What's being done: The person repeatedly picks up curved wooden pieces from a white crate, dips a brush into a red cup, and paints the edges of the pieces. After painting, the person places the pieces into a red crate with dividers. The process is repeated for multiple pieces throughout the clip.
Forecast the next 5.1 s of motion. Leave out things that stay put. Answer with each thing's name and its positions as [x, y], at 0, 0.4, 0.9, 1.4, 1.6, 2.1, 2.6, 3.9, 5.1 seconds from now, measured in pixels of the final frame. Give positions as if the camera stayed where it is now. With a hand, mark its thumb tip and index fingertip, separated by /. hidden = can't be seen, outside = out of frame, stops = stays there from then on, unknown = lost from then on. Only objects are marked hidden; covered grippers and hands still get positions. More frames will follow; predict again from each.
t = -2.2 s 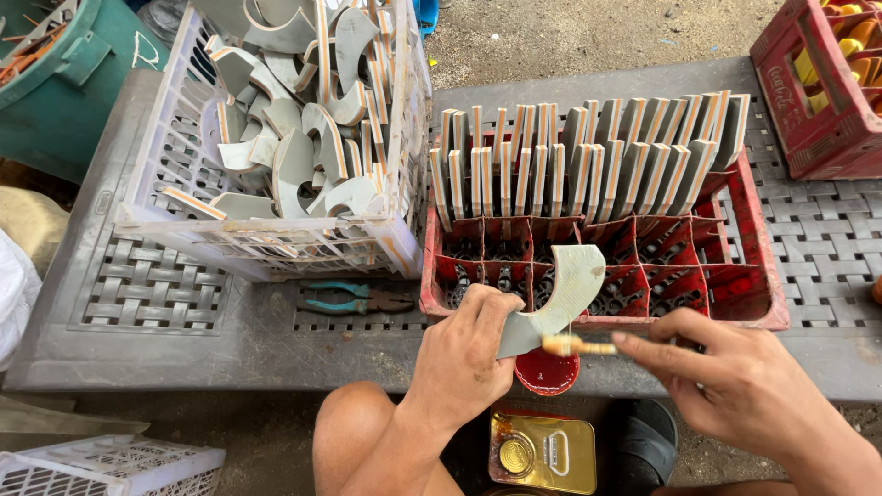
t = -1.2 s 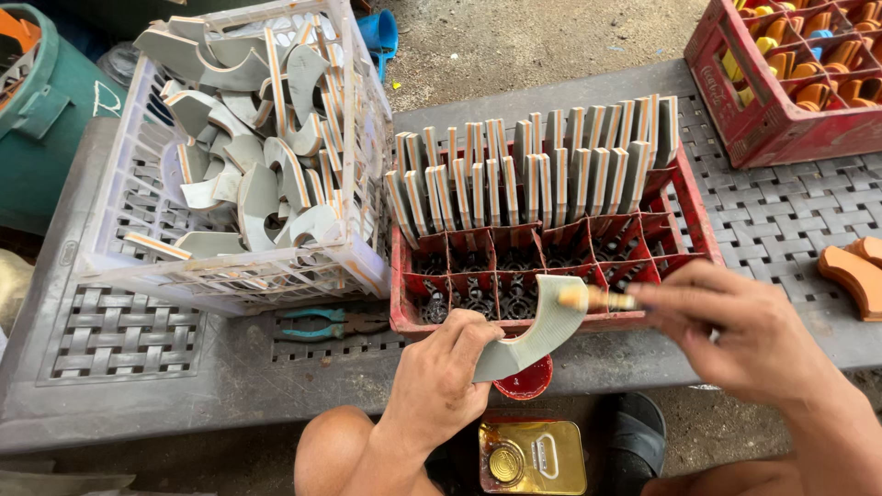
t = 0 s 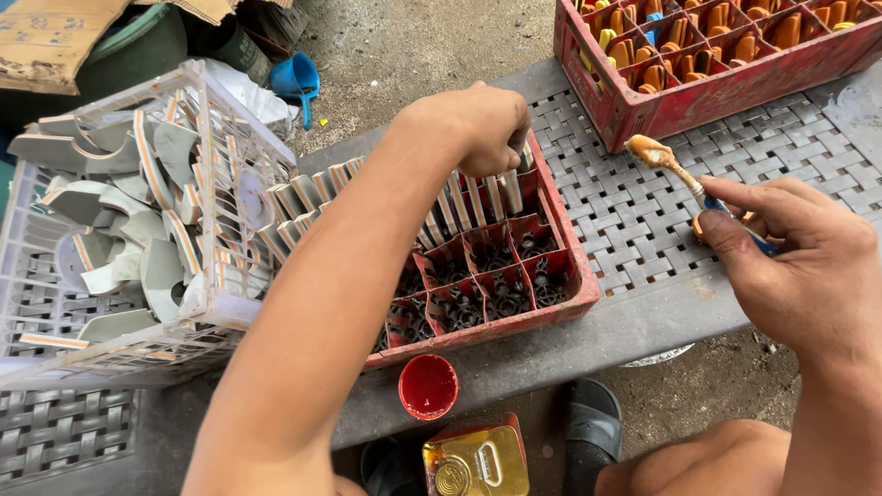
toothbrush with blue handle: [700, 193] [682, 195] [675, 199] [644, 213] [633, 207] [570, 230] [549, 240] [460, 383] [474, 429]
curved gray piece: [183, 245] [183, 245] [183, 245] [183, 245] [185, 244] [190, 241] [97, 250] [212, 385] [300, 355]
left hand: [505, 164]/[503, 155] [498, 165]/[509, 159] [493, 193]/[513, 186] [467, 181]/[480, 155] [285, 178]/[283, 160] [196, 230]/[181, 251] [91, 238]/[129, 249] [230, 443]/[240, 418] [311, 414]/[322, 402]
right hand: [702, 220]/[709, 178] [686, 221]/[693, 181] [680, 228]/[686, 186] [655, 238]/[653, 206] [650, 236]/[635, 212] [584, 257]/[577, 232] [565, 261]/[556, 235] [485, 406]/[463, 375] [484, 447]/[472, 412]

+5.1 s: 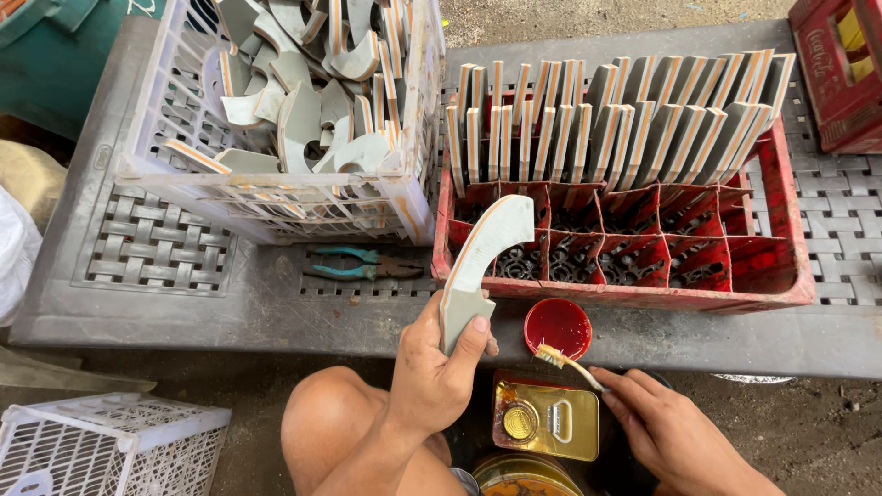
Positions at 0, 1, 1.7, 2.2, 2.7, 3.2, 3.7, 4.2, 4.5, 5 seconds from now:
toothbrush with blue handle: [595, 383] [596, 304] [623, 280] [618, 305] [653, 309] [663, 301] [602, 291] [635, 250] [606, 269] [656, 223]
curved gray piece: [478, 252] [554, 252] [566, 258] [573, 259] [578, 266] [572, 258] [561, 245] [535, 241] [543, 243] [536, 246]
left hand: [483, 317]/[485, 309] [552, 320]/[552, 302] [564, 326]/[564, 301] [569, 332]/[569, 299] [573, 333]/[574, 308] [569, 328]/[573, 294] [563, 324]/[561, 294] [552, 319]/[546, 301] stops
right hand: [607, 404]/[594, 366] [607, 321]/[605, 293] [644, 302]/[631, 274] [652, 330]/[626, 303] [684, 329]/[652, 299] [692, 323]/[670, 288] [618, 319]/[613, 286] [634, 285]/[646, 260] [613, 298]/[625, 267] [644, 259]/[661, 241]

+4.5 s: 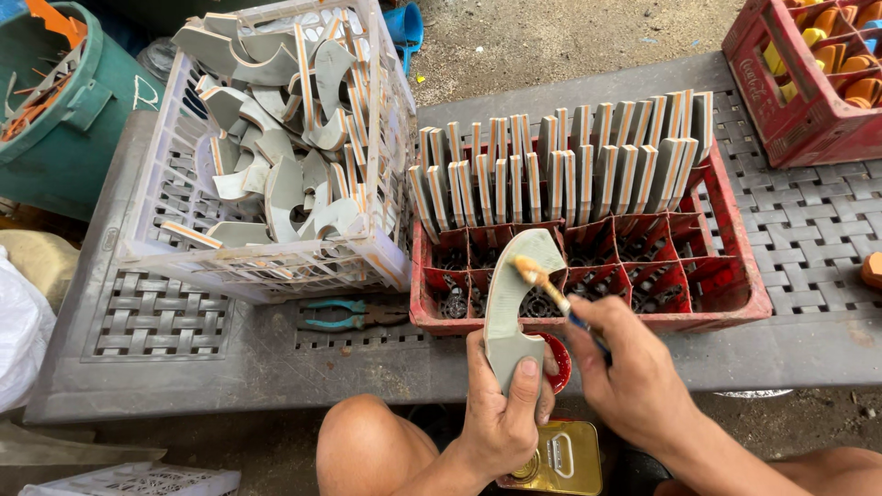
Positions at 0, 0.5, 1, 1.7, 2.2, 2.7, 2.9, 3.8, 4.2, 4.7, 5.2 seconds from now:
toothbrush with blue handle: [564, 304] [607, 259] [659, 266] [632, 301] [638, 333] [650, 294] [635, 290] [627, 310] [606, 328] [581, 353] [614, 353]
curved gray piece: [506, 285] [499, 288] [498, 284] [537, 329] [559, 351] [562, 352] [565, 355] [546, 336] [539, 325] stops
left hand: [526, 362]/[520, 338] [520, 360]/[515, 338] [509, 355]/[512, 321] [493, 370]/[497, 327] [495, 382]/[510, 345] [493, 384]/[511, 348] [492, 383]/[514, 349] [484, 378]/[498, 336] [483, 370]/[489, 323] stops
right hand: [573, 331]/[580, 302] [601, 292]/[614, 274] [670, 296]/[671, 268] [673, 325]/[645, 295] [671, 346]/[645, 322] [697, 311]/[671, 283] [682, 324]/[652, 294] [659, 329]/[637, 306] [641, 349]/[608, 321] [649, 376]/[610, 351] [652, 371]/[616, 340]

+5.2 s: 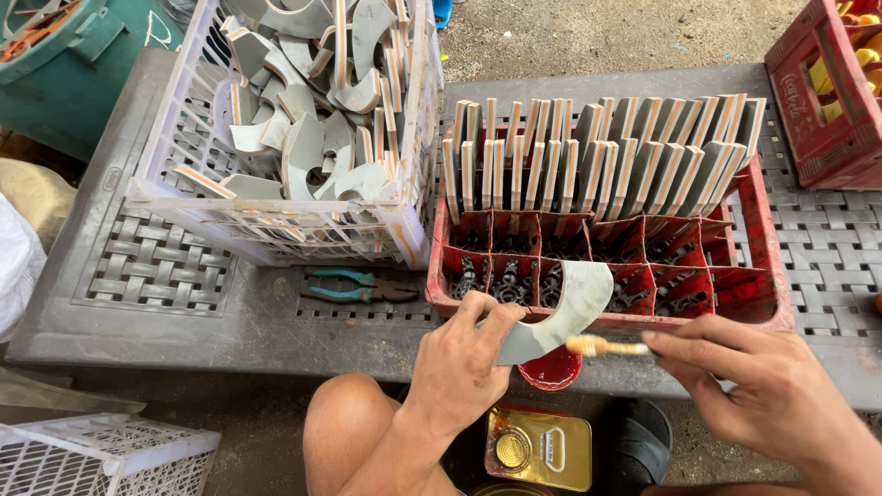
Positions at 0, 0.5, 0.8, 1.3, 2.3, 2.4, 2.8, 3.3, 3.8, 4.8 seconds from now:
toothbrush with blue handle: [639, 349] [664, 287] [838, 233] outside outside outside outside outside outside [791, 221]
curved gray piece: [569, 318] [564, 313] [563, 312] [867, 182] [793, 175] [781, 184] [776, 183] [780, 188] [778, 191] [754, 174]
left hand: [501, 350]/[516, 309] [498, 353]/[512, 313] [523, 370]/[506, 304] [798, 186]/[774, 135] [781, 158]/[759, 134] [780, 167]/[778, 130] [760, 172]/[798, 118] [759, 173]/[790, 144] [741, 165]/[796, 144] [294, 137]/[277, 137]
right hand: [677, 370]/[644, 335] [686, 310]/[672, 285] [848, 271]/[874, 242] outside outside outside outside outside outside [790, 254]/[781, 244]

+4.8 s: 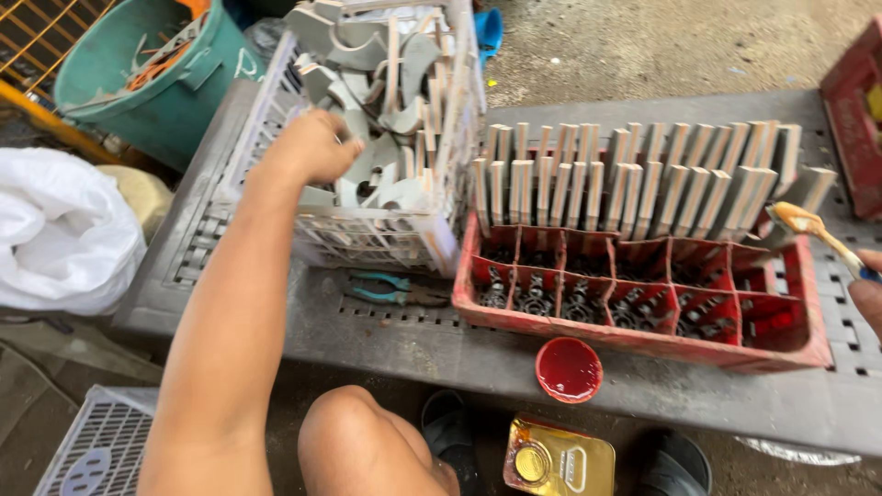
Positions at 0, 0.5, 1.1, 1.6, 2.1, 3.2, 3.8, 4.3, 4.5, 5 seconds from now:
toothbrush with blue handle: [849, 258] [826, 277] [754, 289] [698, 343] [594, 373] [610, 408] [675, 390] [659, 366] [639, 333] [624, 290]
curved gray piece: [354, 169] [353, 170] [340, 160] [405, 354] [413, 362] [461, 284] [467, 282] [505, 286] [529, 305] [543, 294]
left hand: [359, 148]/[345, 147] [360, 151]/[374, 151] [332, 163]/[304, 151] [369, 389]/[358, 384] [403, 423]/[424, 389] [466, 340]/[470, 307] [474, 341]/[476, 314] [492, 329]/[501, 320] [519, 352]/[523, 344] [538, 349]/[538, 347]
right hand: [846, 293]/[837, 282] [821, 299]/[811, 284] [766, 311]/[767, 282] [713, 366]/[711, 337] [614, 400]/[602, 368] [623, 429]/[616, 401] [693, 420]/[690, 397] [680, 400]/[680, 368] [647, 357]/[648, 323] [634, 315]/[635, 284]

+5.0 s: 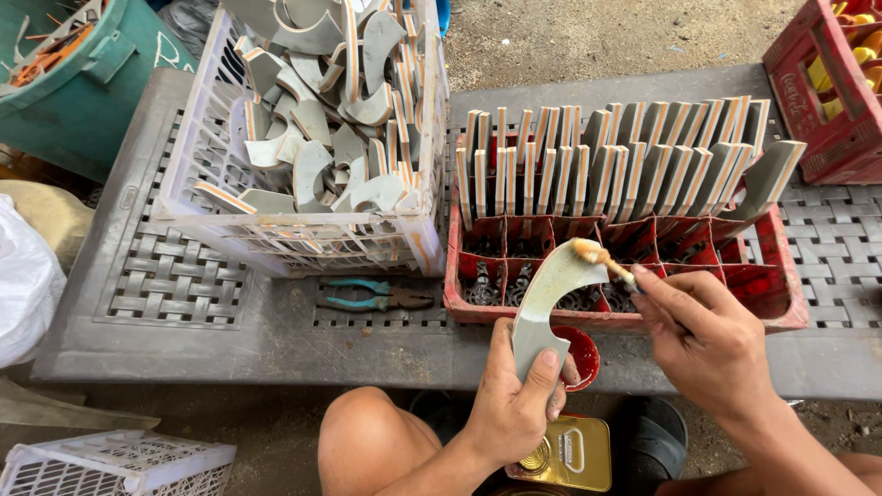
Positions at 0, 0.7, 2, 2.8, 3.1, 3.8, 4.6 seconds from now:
toothbrush with blue handle: [627, 277] [603, 274] [643, 314] [624, 273] [598, 291] [614, 335] [668, 308]
curved gray piece: [543, 289] [522, 265] [564, 288] [547, 274] [545, 276] [563, 309] [595, 356]
left hand: [550, 349]/[546, 347] [543, 332]/[538, 322] [562, 346]/[555, 335] [556, 336]/[547, 328] [558, 340]/[549, 322] [525, 354]/[529, 316] [516, 380]/[546, 353]
right hand: [640, 301]/[640, 270] [608, 307]/[613, 274] [685, 337]/[639, 299] [637, 302]/[635, 268] [610, 319]/[608, 285] [643, 357]/[624, 334] [688, 328]/[679, 303]

